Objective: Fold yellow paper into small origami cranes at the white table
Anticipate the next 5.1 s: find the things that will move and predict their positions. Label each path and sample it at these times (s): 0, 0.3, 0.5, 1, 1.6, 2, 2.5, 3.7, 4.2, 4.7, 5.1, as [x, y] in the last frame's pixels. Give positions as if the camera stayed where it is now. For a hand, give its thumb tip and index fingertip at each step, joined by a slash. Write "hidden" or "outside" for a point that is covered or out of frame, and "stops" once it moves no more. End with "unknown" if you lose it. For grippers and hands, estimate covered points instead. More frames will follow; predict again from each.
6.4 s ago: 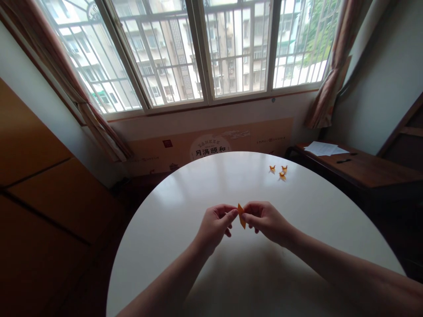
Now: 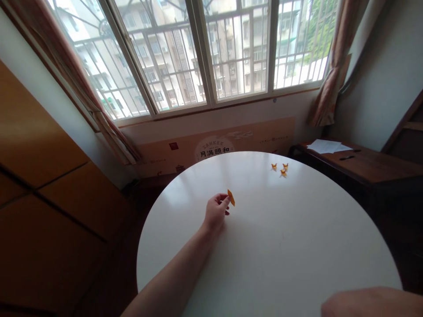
partly folded yellow origami paper: [231, 197] [233, 199] [236, 200] [239, 201] [240, 203] [239, 201] [244, 202] [242, 205] stops
left hand: [232, 195]/[231, 199] [235, 196]/[234, 201] [237, 198]/[236, 202] [242, 200]/[241, 205] [241, 203]/[241, 207] [237, 205]/[236, 208] [241, 207]/[241, 209] [242, 205]/[243, 205] [240, 209]/[241, 207] stops

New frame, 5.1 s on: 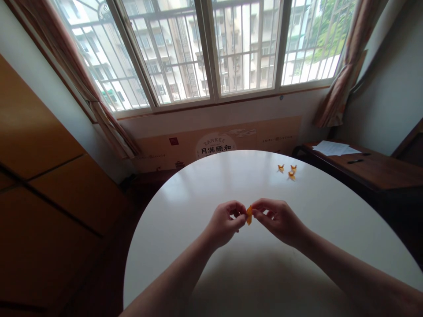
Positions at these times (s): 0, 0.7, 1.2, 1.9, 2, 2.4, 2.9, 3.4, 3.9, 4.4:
left hand: [248, 218]/[247, 217] [250, 215]/[247, 216] [248, 216]/[245, 217] [251, 218]/[248, 216] [251, 218]/[246, 217] [250, 214]/[240, 214] [251, 213]/[242, 210] [250, 213]/[242, 209] [252, 214]/[246, 210] [251, 210]/[250, 212]
right hand: [253, 212]/[250, 215] [253, 216]/[245, 204] [254, 217]/[243, 202] [252, 215]/[246, 199] [251, 214]/[247, 200] [247, 216]/[253, 215] [248, 216]/[250, 216] [250, 214]/[249, 213] stops

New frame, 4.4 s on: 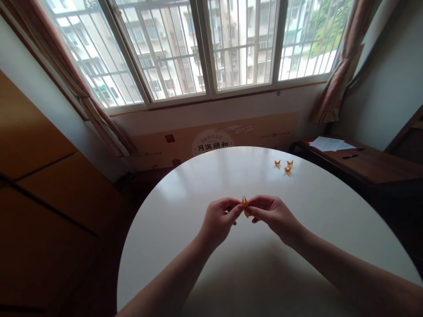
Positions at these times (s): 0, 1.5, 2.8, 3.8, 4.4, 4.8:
left hand: [246, 206]/[246, 208] [248, 209]/[247, 211] [246, 207]/[245, 211] [246, 213]/[249, 207] [246, 219]/[249, 214] [245, 212]/[245, 213]

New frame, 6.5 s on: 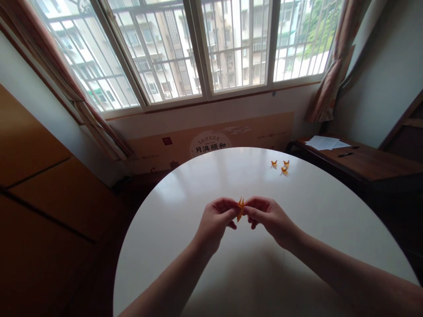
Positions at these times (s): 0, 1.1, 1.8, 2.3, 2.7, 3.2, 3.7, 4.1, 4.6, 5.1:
right hand: [242, 209]/[241, 212] [240, 211]/[240, 213] [243, 211]/[249, 214] [239, 214]/[245, 215] [239, 216]/[248, 214] [240, 213]/[251, 211] [240, 212]/[241, 210] [240, 211]/[242, 211] [244, 213]/[244, 209] [246, 216]/[245, 213]

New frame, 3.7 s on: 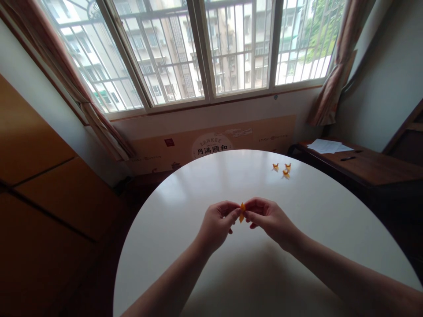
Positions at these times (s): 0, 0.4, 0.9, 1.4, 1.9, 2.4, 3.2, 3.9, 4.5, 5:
left hand: [243, 209]/[243, 212] [243, 214]/[243, 212] [241, 215]/[243, 212] [242, 212]/[245, 212] [245, 216]/[242, 211] [240, 208]/[236, 205] [247, 214]/[245, 211] [248, 214]/[247, 218] [246, 212]/[246, 214] [244, 209]/[244, 213]

